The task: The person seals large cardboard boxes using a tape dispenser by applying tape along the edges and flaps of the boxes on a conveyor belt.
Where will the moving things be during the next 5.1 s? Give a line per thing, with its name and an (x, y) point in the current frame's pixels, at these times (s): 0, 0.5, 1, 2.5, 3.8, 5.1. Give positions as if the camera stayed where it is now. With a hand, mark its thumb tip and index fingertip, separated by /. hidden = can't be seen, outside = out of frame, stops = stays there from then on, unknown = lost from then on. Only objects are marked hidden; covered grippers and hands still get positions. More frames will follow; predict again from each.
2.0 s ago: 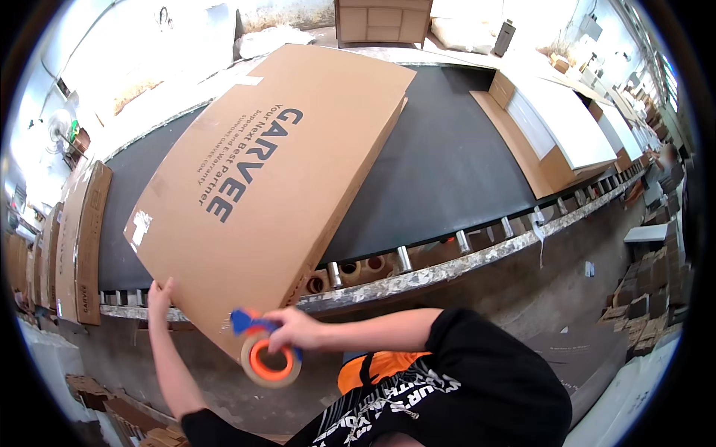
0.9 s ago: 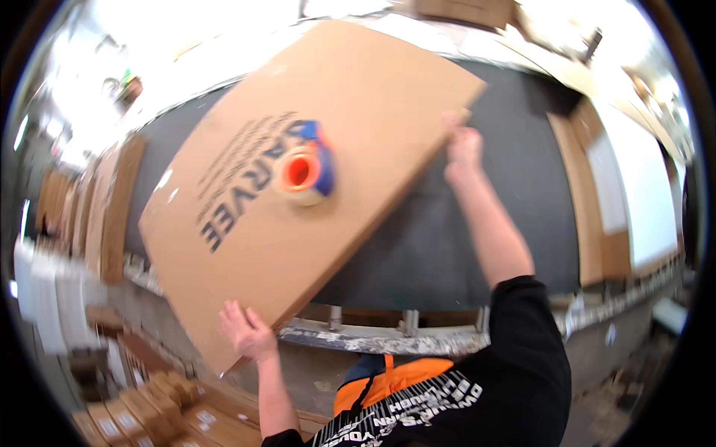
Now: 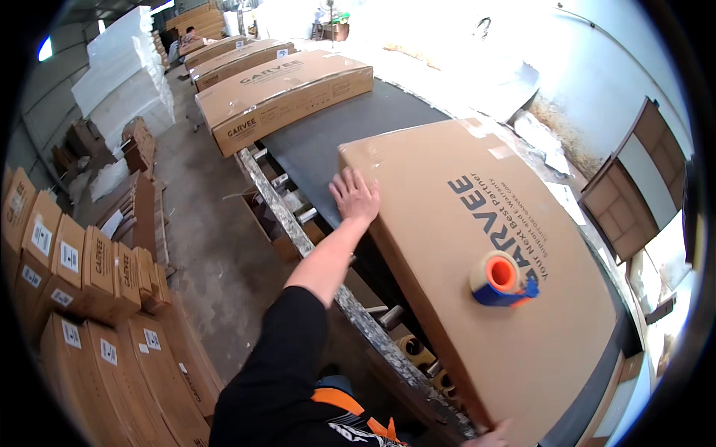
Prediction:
large GARVEE cardboard box: (487, 268) (477, 270) (469, 265) (414, 326) (400, 260) (383, 270)
blue and orange tape dispenser: (501, 280) (501, 280) (501, 280) (501, 280) (501, 280) (468, 394)
left hand: (376, 190)/(362, 177) (420, 311)/(391, 278) (447, 386)/(447, 343) (307, 325)/(335, 309) (370, 396)/(399, 386) (358, 377)/(395, 356)
right hand: (521, 420)/(511, 426) (508, 389)/(537, 387) (574, 321)/(580, 322) (408, 426)/(441, 438) (362, 315)/(378, 302) (450, 406)/(489, 384)

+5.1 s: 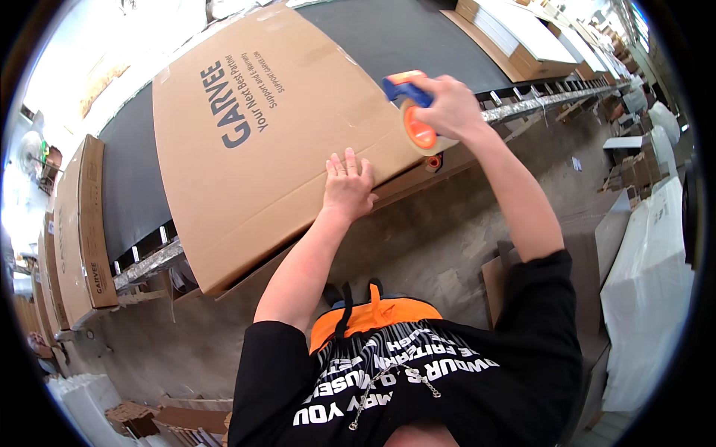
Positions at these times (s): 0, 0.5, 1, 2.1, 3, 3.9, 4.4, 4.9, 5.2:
large GARVEE cardboard box: (280, 145) (291, 143) (286, 151) (215, 191) (258, 164) (277, 136) (273, 141) (227, 187) (204, 199)
blue and orange tape dispenser: (418, 115) (424, 215) (377, 269) (240, 293) (391, 264) (382, 234) (344, 226) (215, 305) (168, 325)
left hand: (373, 200)/(362, 161) (366, 200)/(355, 163) (360, 205)/(349, 167) (231, 282)/(208, 257) (366, 220)/(339, 164) (347, 198)/(348, 154) (358, 190)/(359, 190) (273, 249)/(280, 240) (209, 287)/(218, 279)
right hand: (422, 112)/(415, 84) (421, 208)/(423, 201) (374, 275)/(373, 259) (226, 282)/(239, 270) (392, 263)/(402, 243) (387, 234)/(375, 207) (350, 230)/(359, 208) (221, 309)/(239, 283) (171, 327)/(183, 309)

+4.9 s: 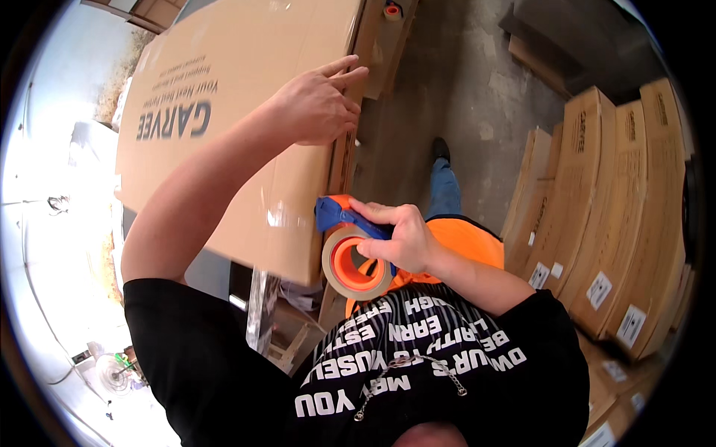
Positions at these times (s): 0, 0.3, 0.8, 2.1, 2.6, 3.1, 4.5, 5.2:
large GARVEE cardboard box: (246, 123) (233, 173) (245, 187) (250, 129) (295, 27) outside outside (212, 57)
blue and orange tape dispenser: (354, 251) (329, 343) (298, 307) (480, 215) (439, 95) (387, 46) (391, 201) (506, 52)
left hand: (349, 133)/(346, 125) (328, 247)/(330, 233) (306, 278)/(327, 246) (344, 258)/(337, 217) (361, 53)/(322, 26) (386, 38)/(316, 9) (348, 57)/(336, 61) (259, 59)/(237, 63)
right hand: (363, 248)/(353, 204) (333, 344)/(327, 313) (298, 314)/(284, 293) (485, 221)/(491, 190) (446, 95)/(434, 74) (384, 38)/(355, 47) (419, 193)/(385, 211) (508, 51)/(505, 41)

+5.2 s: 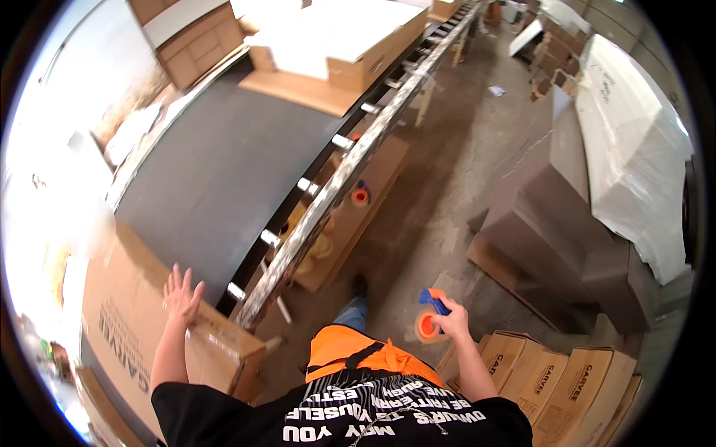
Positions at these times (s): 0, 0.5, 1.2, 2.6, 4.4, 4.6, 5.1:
large GARVEE cardboard box: (157, 330) (148, 251) stops
blue and orange tape dispenser: (432, 316) (472, 307) (494, 177) (411, 35) (414, 12) stops
large GARVEE cardboard box with white panels: (336, 47) (336, 47) (336, 49) (337, 46) (324, 68) (324, 67) (341, 48)
left hand: (201, 286)/(186, 271) (295, 126)/(277, 128) (321, 93)/(304, 90) (394, 61)/(373, 47) (347, 70)/(318, 63) (327, 84)/(297, 88) (376, 49)/(355, 41)
right hand: (432, 319)/(441, 298) (469, 306)/(483, 297) (488, 179)/(496, 176) (418, 27)/(421, 33) (390, 62)/(365, 44) (404, 45)/(382, 25) (404, 44)/(379, 32)

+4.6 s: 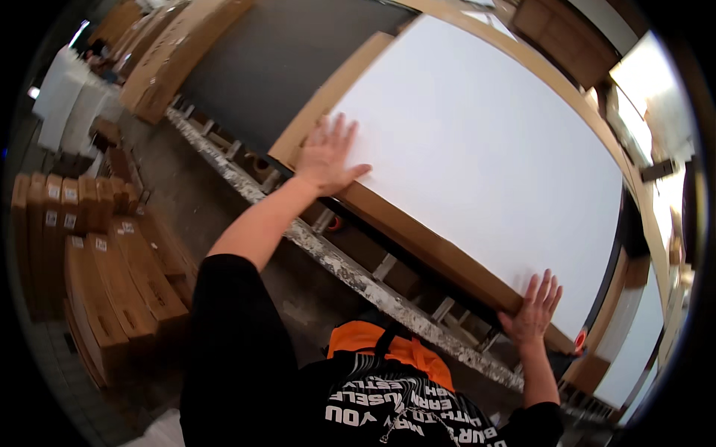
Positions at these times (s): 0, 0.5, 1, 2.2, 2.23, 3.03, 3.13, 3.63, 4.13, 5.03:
large GARVEE cardboard box with white panels: (475, 173) (534, 210) (521, 187) (485, 166) (483, 165) (502, 207) (499, 211) (516, 227) (542, 250) (530, 221)
left hand: (367, 164)/(349, 120) (479, 258)/(495, 216) (473, 263)/(481, 227) (467, 255)/(477, 219) (467, 254)/(476, 219) (492, 306)/(509, 291) (558, 300)/(603, 256) (435, 252)/(477, 224) (516, 229)/(510, 202) (549, 109)/(552, 90)
right hand: (503, 313)/(538, 275) (491, 313)/(524, 269) (634, 194)/(625, 198) (604, 183)/(606, 174) (603, 184)/(604, 174) (512, 312)/(543, 298) (509, 315)/(538, 302) (503, 310)/(517, 308) (521, 303)/(523, 302) (506, 300)/(505, 303)

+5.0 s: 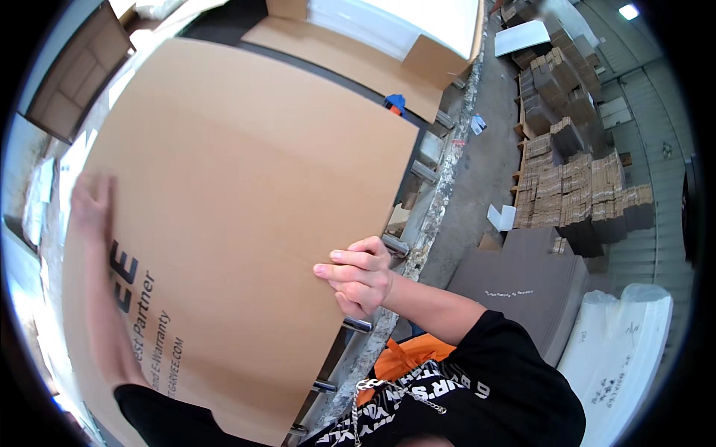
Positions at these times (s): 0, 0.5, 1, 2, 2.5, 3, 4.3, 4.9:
blue and orange tape dispenser: (395, 106) (395, 106) (435, 139) (356, 308) (408, 354) (266, 413) (233, 401) (233, 401)
large GARVEE cardboard box with white panels: (229, 235) (209, 275) (201, 317) (208, 343) (198, 379) (197, 395) (178, 375) outside
left hand: (102, 181)/(84, 173) (313, 346)/(288, 307) (307, 350)/(284, 311) (298, 348)/(293, 311) (269, 402)/(222, 387) (270, 405)/(233, 391) outside outside
right hand: (340, 289)/(345, 286) (413, 143)/(426, 145) (441, 142)/(427, 130) (362, 315)/(356, 299) (405, 346)/(394, 321) (235, 417)/(225, 391) outside outside

